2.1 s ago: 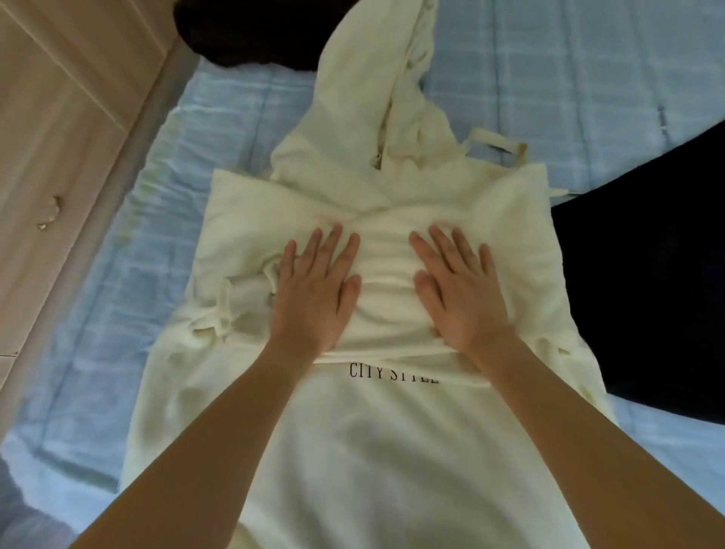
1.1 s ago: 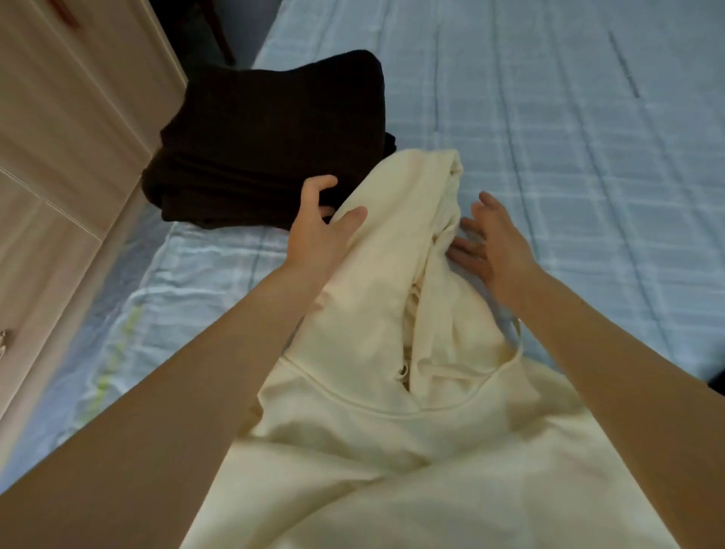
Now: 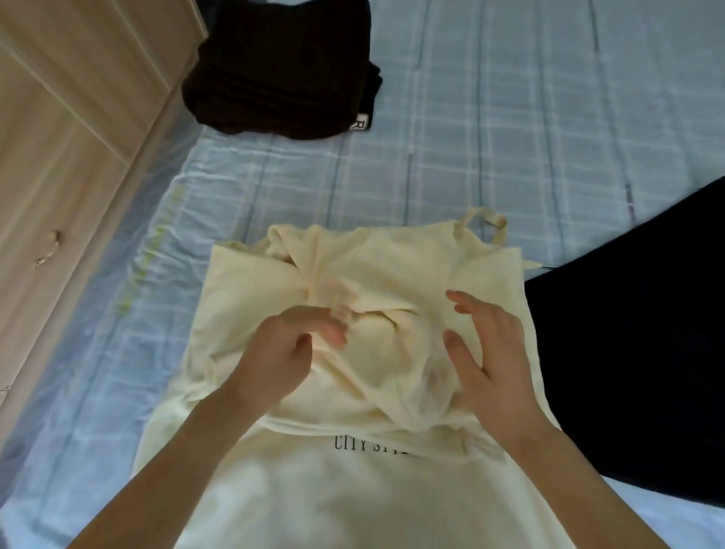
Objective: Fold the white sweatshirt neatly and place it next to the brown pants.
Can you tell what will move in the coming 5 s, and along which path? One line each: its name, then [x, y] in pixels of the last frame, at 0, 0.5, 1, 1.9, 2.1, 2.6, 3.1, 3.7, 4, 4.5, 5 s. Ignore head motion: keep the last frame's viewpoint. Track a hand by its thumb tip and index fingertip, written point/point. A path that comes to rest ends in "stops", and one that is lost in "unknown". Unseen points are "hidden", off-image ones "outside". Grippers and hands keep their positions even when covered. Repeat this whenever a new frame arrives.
white hooded sweatshirt: [368, 402] [369, 408] [366, 395] [366, 383] [366, 395] [379, 412] [377, 408] [378, 429] [365, 443] [355, 486] [356, 507]
left hand: [298, 342]/[341, 340] [365, 357]/[376, 320] [304, 239]/[302, 220] [380, 300]/[360, 260] [375, 305]/[353, 267] [341, 401]/[358, 336] [378, 381]/[368, 339] [380, 383]/[374, 338] [296, 504]/[295, 448] outside outside
right hand: [450, 331]/[444, 298] [411, 348]/[406, 308] [422, 229]/[418, 207] [399, 293]/[407, 265] [407, 297]/[419, 268] [405, 390]/[418, 345] [401, 388]/[398, 346] [408, 394]/[403, 351] [442, 540]/[440, 482] outside outside

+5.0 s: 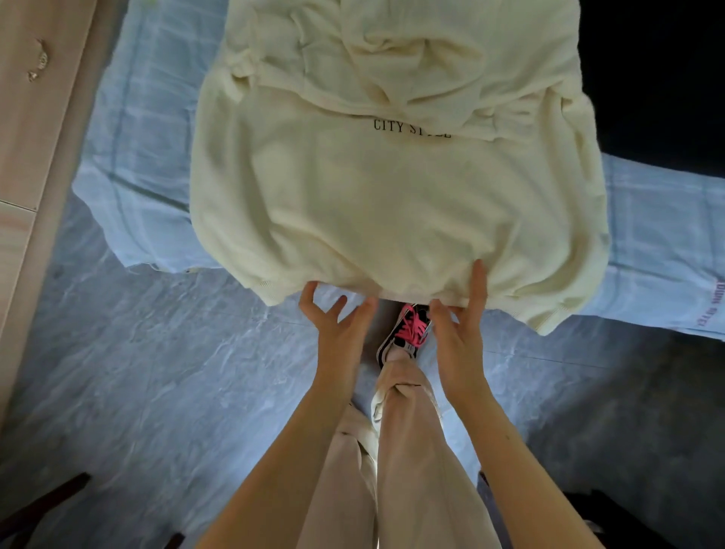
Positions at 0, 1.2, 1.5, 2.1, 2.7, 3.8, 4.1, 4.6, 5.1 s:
white hooded sweatshirt: [402, 141] outside outside [414, 17] [414, 18] [393, 9] [408, 16] outside outside
left hand: [375, 300]/[326, 277] [351, 80]/[276, 7] outside outside outside [473, 1]/outside [467, 14]/outside outside outside
right hand: [433, 300]/[476, 258] [511, 83]/outside outside outside outside outside outside outside outside

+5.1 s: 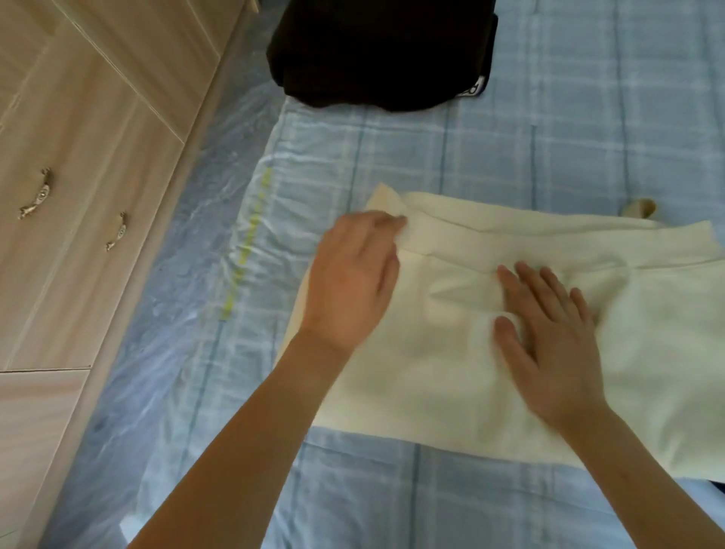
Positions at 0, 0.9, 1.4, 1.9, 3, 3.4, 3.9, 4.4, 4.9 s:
white hooded sweatshirt: [487, 334] [504, 342] [519, 337] [504, 337] [619, 320] [643, 326] [663, 332] [692, 333] [698, 344]
left hand: [390, 245]/[395, 215] [450, 337]/[457, 292] [356, 339]/[342, 300] [335, 358]/[321, 294] outside outside outside outside [694, 356]/[645, 289]
right hand: [505, 315]/[506, 269] [549, 325]/[547, 281] [557, 358]/[558, 308] [554, 359]/[556, 311] outside/[718, 324] outside outside outside outside

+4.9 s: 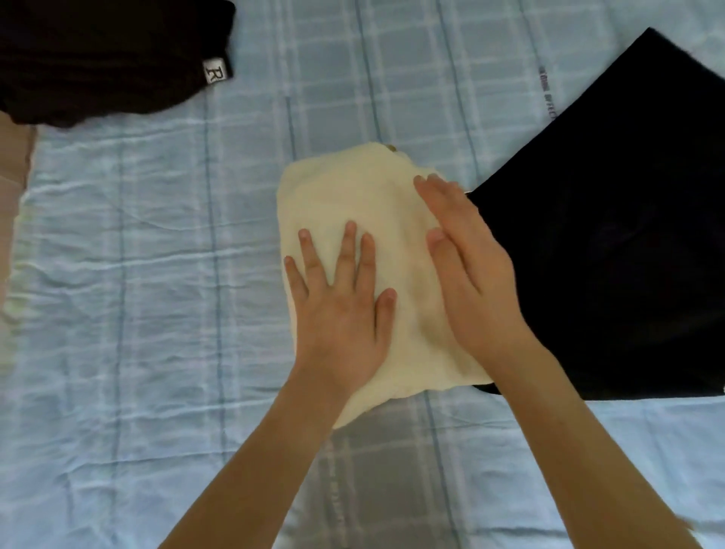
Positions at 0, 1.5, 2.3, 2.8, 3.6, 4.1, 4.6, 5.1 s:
white hooded sweatshirt: [379, 277] hidden hidden hidden hidden outside [41, 131] [79, 155]

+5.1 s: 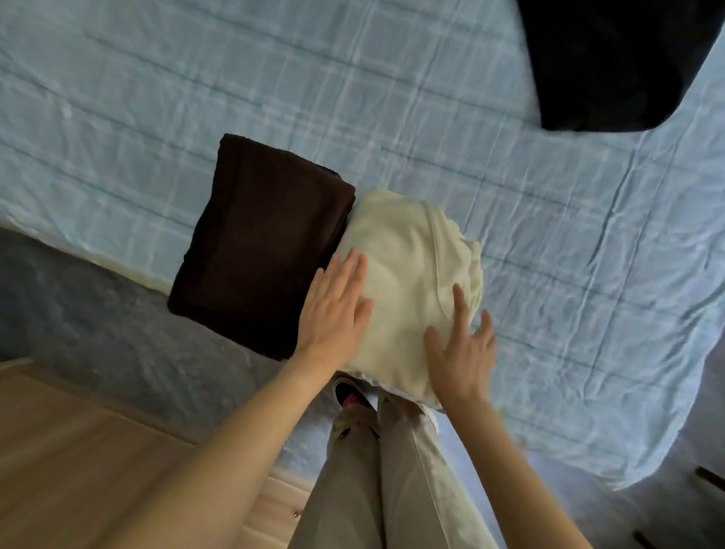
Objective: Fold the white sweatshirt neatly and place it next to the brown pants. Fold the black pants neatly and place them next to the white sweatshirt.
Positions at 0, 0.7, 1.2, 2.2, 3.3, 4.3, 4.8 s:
left hand: [367, 298]/[357, 257] [383, 300]/[378, 262] [371, 366]/[375, 295] outside outside outside outside
right hand: [430, 327]/[454, 289] [402, 298]/[413, 262] [444, 353]/[458, 293] outside outside outside outside

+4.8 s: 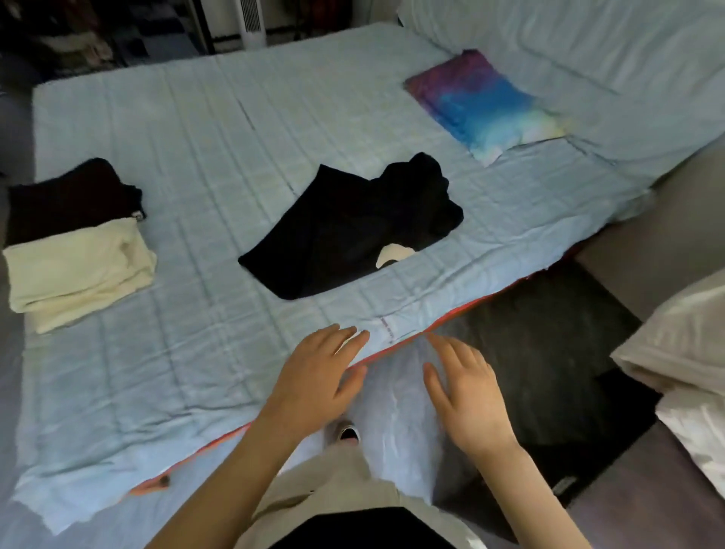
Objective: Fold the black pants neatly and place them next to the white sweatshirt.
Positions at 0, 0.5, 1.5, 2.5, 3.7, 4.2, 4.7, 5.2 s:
black pants: [357, 224] [357, 224] [357, 224] [350, 221] [325, 185] [326, 180] [327, 186] [327, 163]
left hand: [360, 366]/[359, 339] [372, 243]/[364, 233] [336, 213]/[320, 203] [275, 248]/[262, 237] [310, 186]/[296, 181] [300, 162]/[288, 151] [293, 161]/[289, 153] [300, 182]/[276, 169]
right hand: [428, 366]/[430, 339] [436, 232]/[433, 218] [365, 200]/[358, 193] [328, 185]/[315, 180] [320, 181]/[313, 172] [320, 167]/[317, 149] [321, 162]/[324, 150] [340, 173]/[335, 159]

